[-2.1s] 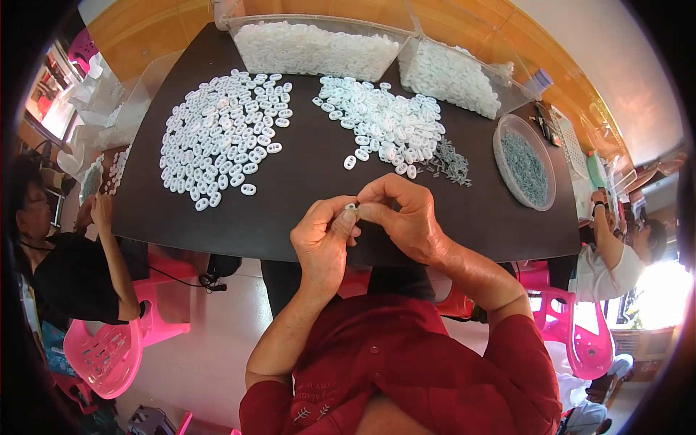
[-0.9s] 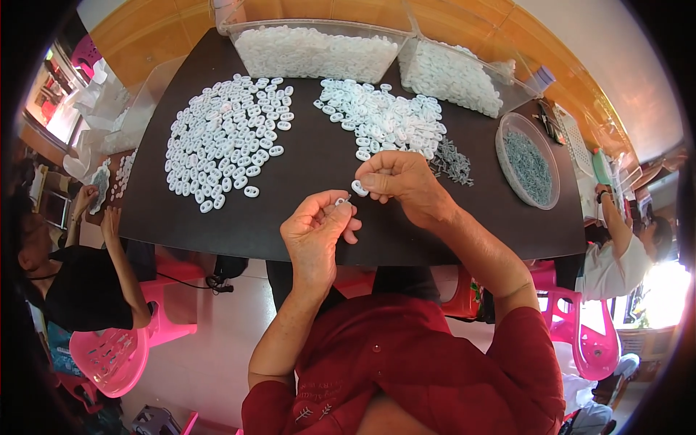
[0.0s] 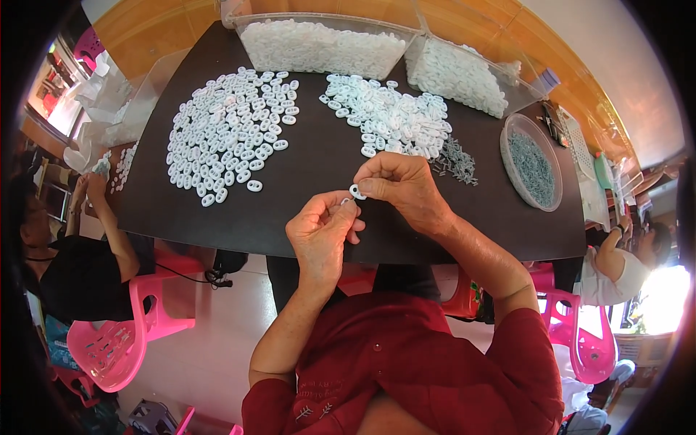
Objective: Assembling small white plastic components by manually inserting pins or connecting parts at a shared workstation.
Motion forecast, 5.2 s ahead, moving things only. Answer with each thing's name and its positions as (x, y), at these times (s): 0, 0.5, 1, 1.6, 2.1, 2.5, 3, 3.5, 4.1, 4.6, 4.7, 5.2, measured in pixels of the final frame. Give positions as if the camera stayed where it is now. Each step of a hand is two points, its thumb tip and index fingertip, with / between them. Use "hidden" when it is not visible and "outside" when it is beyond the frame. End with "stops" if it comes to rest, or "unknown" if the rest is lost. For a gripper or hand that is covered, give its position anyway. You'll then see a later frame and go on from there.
white oval two-hole plastic piece: (358, 191) (352, 195) (353, 196) (354, 197) (355, 199) (354, 199) (353, 199) (347, 200) stops
left hand: (351, 201)/(352, 195) (354, 202)/(348, 185) (349, 200)/(349, 185) (342, 196)/(347, 187) (350, 207)/(347, 188) (349, 210)/(349, 190) (349, 207)/(346, 191) (341, 207)/(342, 190) (341, 210)/(342, 192) (337, 208)/(342, 196) (336, 208)/(340, 197) (340, 213)/(336, 189)
right hand: (362, 185)/(359, 183) (359, 191)/(356, 189) (363, 197)/(355, 189) (360, 208)/(358, 186) (360, 214)/(362, 193) (360, 214)/(358, 191) (358, 211)/(359, 186) (355, 210)/(356, 188) (353, 212)/(356, 190) (351, 211)/(354, 193) (350, 211)/(353, 192) (350, 218)/(352, 190)

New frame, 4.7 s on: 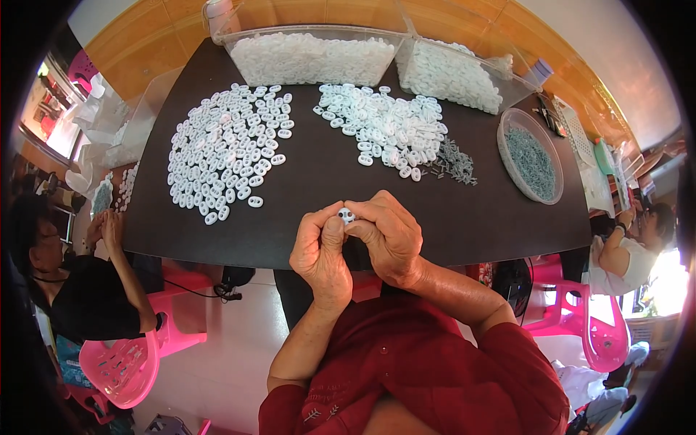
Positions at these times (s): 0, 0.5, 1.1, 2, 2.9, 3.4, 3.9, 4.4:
white oval plastic piece: (347, 217) (345, 218) (343, 225) (347, 228) (349, 232) hidden hidden hidden
white oval two-hole plastic piece: (346, 214) (344, 212) (342, 219) (346, 223) (349, 230) hidden hidden hidden
left hand: (336, 219)/(340, 207) (340, 224)/(335, 201) (336, 226)/(336, 206) (331, 233)/(337, 214) (341, 237)/(342, 219) (345, 200)/(342, 185) (349, 167)/(355, 161) (354, 167)/(348, 163)
right hand: (351, 221)/(352, 202) (351, 227)/(350, 200) (348, 225)/(348, 208) (350, 231)/(353, 212) (353, 229)/(357, 221) (473, 50)/(474, 44) (439, 110)/(438, 101) (440, 148)/(441, 142)

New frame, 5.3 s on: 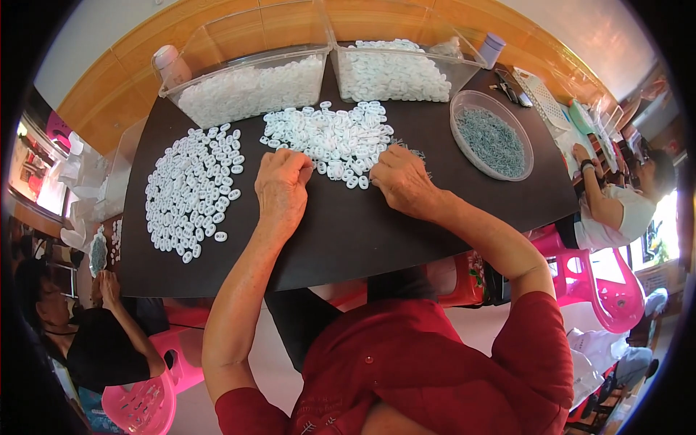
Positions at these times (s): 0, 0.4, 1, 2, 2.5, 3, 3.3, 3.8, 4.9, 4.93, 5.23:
white oval plastic piece: hidden (312, 165) (320, 214) (311, 228) (314, 232) (310, 231) (310, 230) (299, 227) stops
white oval two-hole plastic piece: hidden (316, 180) (316, 180) (316, 180) (316, 180) (316, 180) (316, 180) (316, 180) (303, 209) (303, 209) (299, 216)
small grey pin: hidden hidden (329, 207) (318, 226) (319, 230) (314, 228) (314, 228) (306, 224) (295, 222) (296, 222) hidden
left hand: (302, 166)/(306, 159) (302, 169)/(304, 164) (312, 206)/(316, 201) (315, 229)/(316, 222) (318, 233)/(317, 227) (313, 233)/(314, 225) (313, 234)/(315, 225) (302, 228)/(305, 222) (288, 224)/(292, 217) (288, 224)/(292, 218) unknown
right hand: (379, 179)/(381, 179) (380, 177)/(382, 176) (335, 210)/(331, 200) (325, 224)/(323, 211) (327, 229)/(323, 217) (321, 226)/(320, 219) (320, 224)/(319, 219) (339, 183)/(335, 175) (306, 205)/(305, 205) (306, 205)/(305, 205) (304, 213)/(302, 210)

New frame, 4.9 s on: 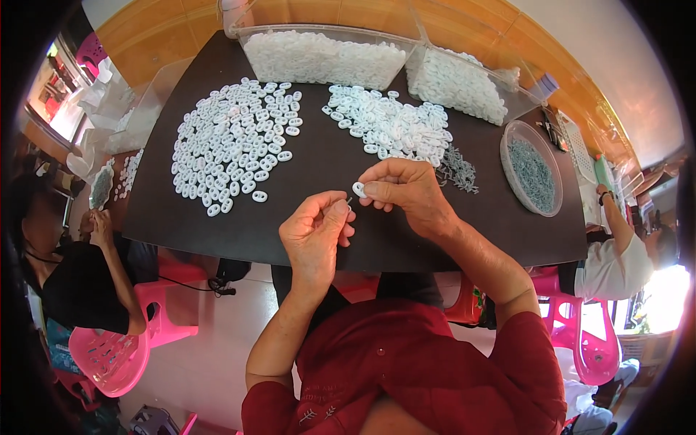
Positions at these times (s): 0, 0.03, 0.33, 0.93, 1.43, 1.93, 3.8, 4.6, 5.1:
white oval plastic piece: (345, 204) (345, 205) (347, 206) (352, 208) (347, 211) (352, 214) (358, 232) (363, 243) hidden
white oval two-hole plastic piece: (360, 189) (360, 190) (354, 195) (350, 200) (346, 202) (353, 205) (359, 229) (365, 241) hidden
right hand: (366, 187)/(362, 186) (366, 187)/(362, 186) (361, 194)/(357, 190) (359, 199)/(355, 197) (355, 220)/(350, 202) (357, 223)/(358, 203) (357, 234)/(363, 220) (363, 243)/(368, 231) (477, 78)/(478, 72)

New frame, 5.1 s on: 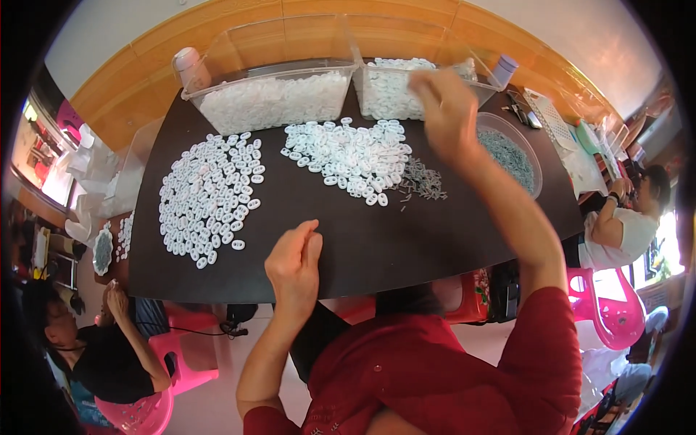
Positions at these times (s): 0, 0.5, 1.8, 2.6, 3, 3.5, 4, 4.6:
white oval plastic piece: hidden hidden hidden hidden hidden (354, 211) (338, 213) (337, 238)
small grey pin: hidden hidden hidden hidden hidden hidden (394, 205) (342, 235)
left hand: (314, 233)/(309, 220) (296, 151)/(295, 136) (342, 211)/(350, 200) (355, 210)/(359, 200) (351, 211)/(352, 203) (344, 211)/(345, 203) (341, 219)/(339, 206) (333, 236)/(334, 229)
right hand: (418, 87)/(417, 81) (415, 90)/(414, 80) (376, 213)/(383, 210) (409, 198)/(410, 195) (413, 207)/(411, 201) (413, 209)/(410, 209) (401, 205)/(399, 202) (349, 238)/(346, 225)

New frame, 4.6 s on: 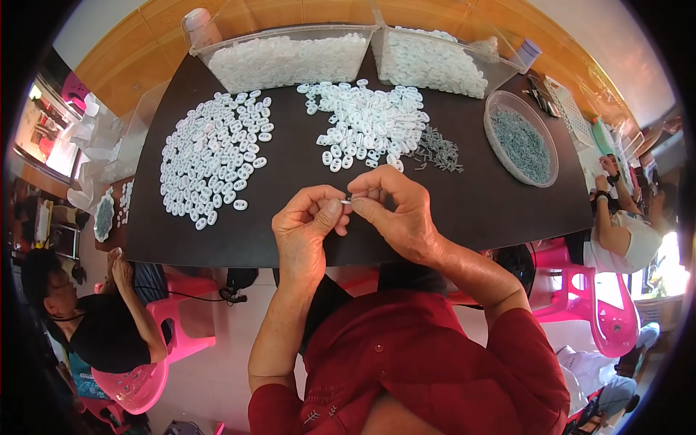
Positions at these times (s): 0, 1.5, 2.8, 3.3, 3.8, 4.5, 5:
white oval plastic piece: (345, 202) (331, 219) (322, 212) (321, 213) (329, 202) (327, 207) (328, 211)
small grey pin: (350, 199) (338, 216) (330, 209) (328, 209) (336, 199) (333, 203) (335, 205)
white oval two-hole plastic piece: (386, 184) (386, 184) (386, 184) (385, 170) (352, 205) (348, 200) (342, 195)
left hand: (340, 200)/(342, 192) (335, 217)/(334, 217) (321, 209)/(326, 208) (319, 210)/(324, 209) (326, 200)/(330, 197) (321, 205)/(327, 200) (328, 213)/(325, 200)
right hand: (357, 203)/(355, 189) (347, 218)/(341, 205) (386, 180)/(381, 175) (403, 184)/(393, 181) (358, 207)/(357, 199) (351, 204)/(343, 193) (349, 193)/(341, 186)

